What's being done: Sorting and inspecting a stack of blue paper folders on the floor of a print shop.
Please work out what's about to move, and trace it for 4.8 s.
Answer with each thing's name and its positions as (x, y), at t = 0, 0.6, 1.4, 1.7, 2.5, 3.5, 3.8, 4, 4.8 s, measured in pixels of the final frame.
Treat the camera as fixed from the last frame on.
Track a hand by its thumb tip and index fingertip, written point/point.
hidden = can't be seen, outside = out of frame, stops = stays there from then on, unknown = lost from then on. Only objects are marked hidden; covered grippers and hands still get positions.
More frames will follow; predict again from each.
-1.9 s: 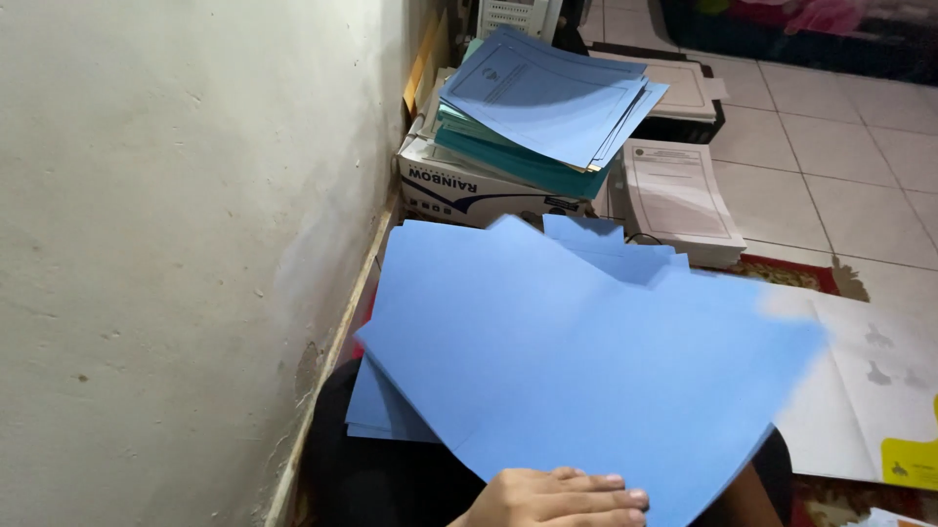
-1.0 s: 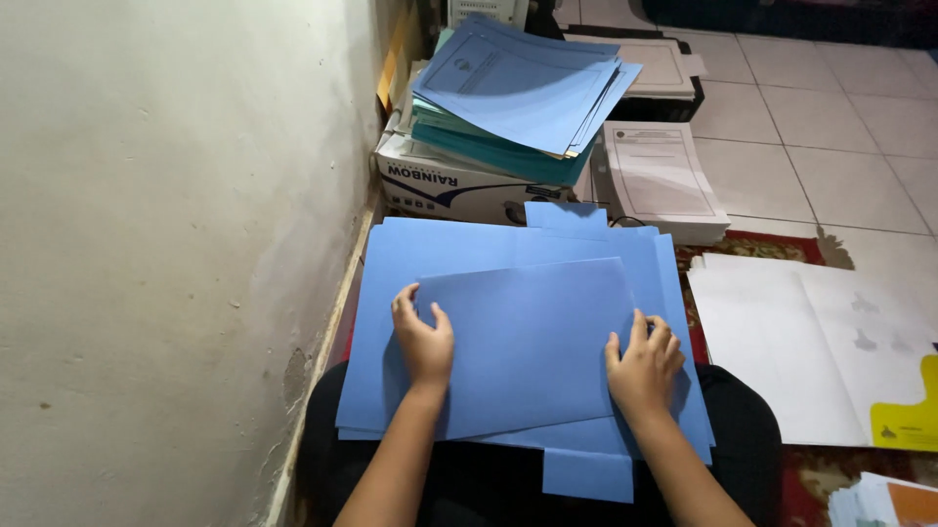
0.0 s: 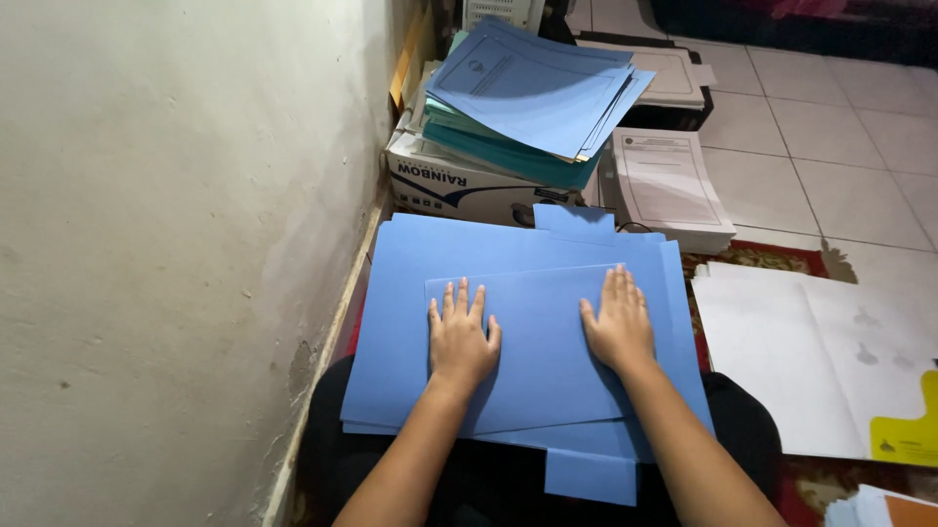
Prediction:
left hand: (492, 321)/(481, 290) (499, 323)/(490, 291) (482, 317)/(462, 286) (482, 317)/(458, 286) (493, 326)/(483, 291) (520, 306)/(496, 275) (532, 318)/(523, 286) (514, 339)/(490, 304) (483, 308)/(444, 283)
right hand: (578, 304)/(608, 277) (574, 304)/(621, 280) (567, 292)/(595, 262) (594, 330)/(624, 299) (513, 305)/(524, 268) (563, 304)/(578, 271) (538, 306)/(536, 271) (568, 308)/(583, 276) (594, 307)/(618, 277)

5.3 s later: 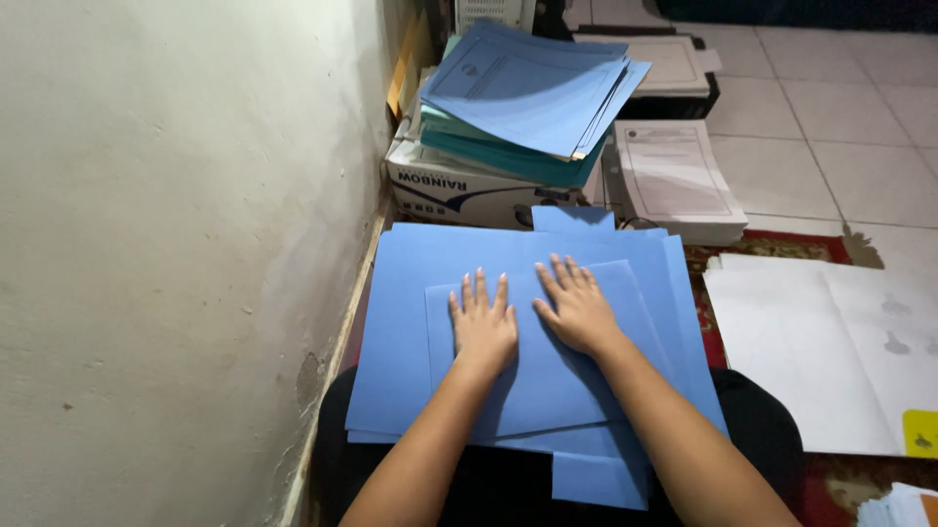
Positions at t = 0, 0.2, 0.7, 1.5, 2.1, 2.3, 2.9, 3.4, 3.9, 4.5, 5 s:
left hand: (513, 309)/(502, 278) (482, 340)/(464, 308) (461, 369)/(423, 339) (514, 301)/(507, 268) (492, 395)/(452, 356) (518, 395)/(489, 350) (500, 312)/(477, 285) (499, 335)/(472, 303) (508, 313)/(489, 283) (494, 373)/(450, 338) (532, 311)/(516, 277)
right hand: (535, 301)/(539, 267) (578, 308)/(596, 274) (603, 365)/(635, 319) (527, 292)/(526, 264) (596, 374)/(628, 333) (540, 398)/(567, 350) (564, 303)/(602, 280) (548, 303)/(581, 274) (543, 298)/(561, 266) (603, 349)/(640, 318) (539, 305)/(539, 270)

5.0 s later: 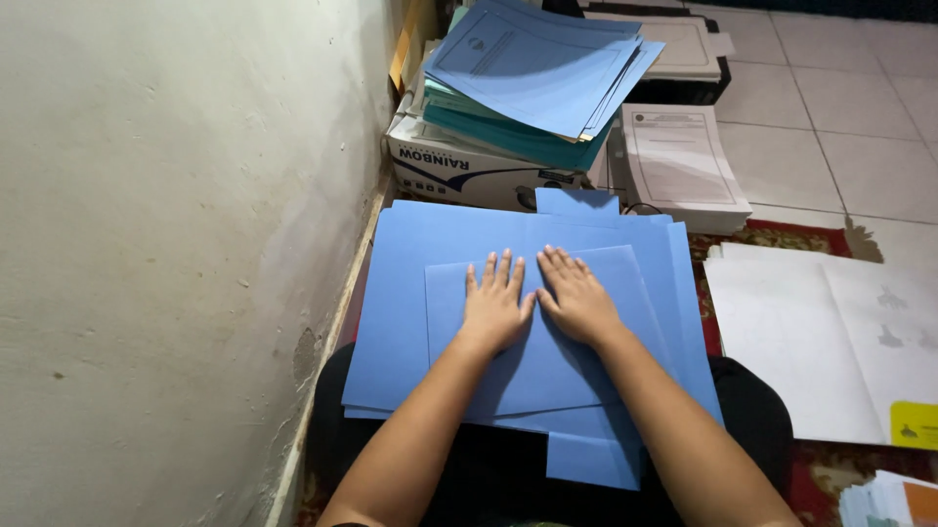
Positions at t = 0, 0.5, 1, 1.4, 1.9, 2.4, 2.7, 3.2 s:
blue paper folder: (541, 331) (541, 334) (541, 333) (543, 333) (542, 332) (542, 333) (554, 326) (489, 286)
left hand: (532, 297)/(517, 263) (485, 359)/(456, 321) (516, 308)/(480, 269) (519, 310)/(495, 270) (513, 399)/(501, 349) (509, 397)/(495, 352) (543, 422)/(540, 362) (489, 375)/(498, 391)
right hand: (540, 292)/(541, 256) (607, 333)/(629, 298) (619, 380)/(653, 340) (621, 378)/(651, 340) (641, 361)/(684, 333) (655, 352)/(673, 347) (689, 348)/(696, 327) (601, 390)/(612, 376)

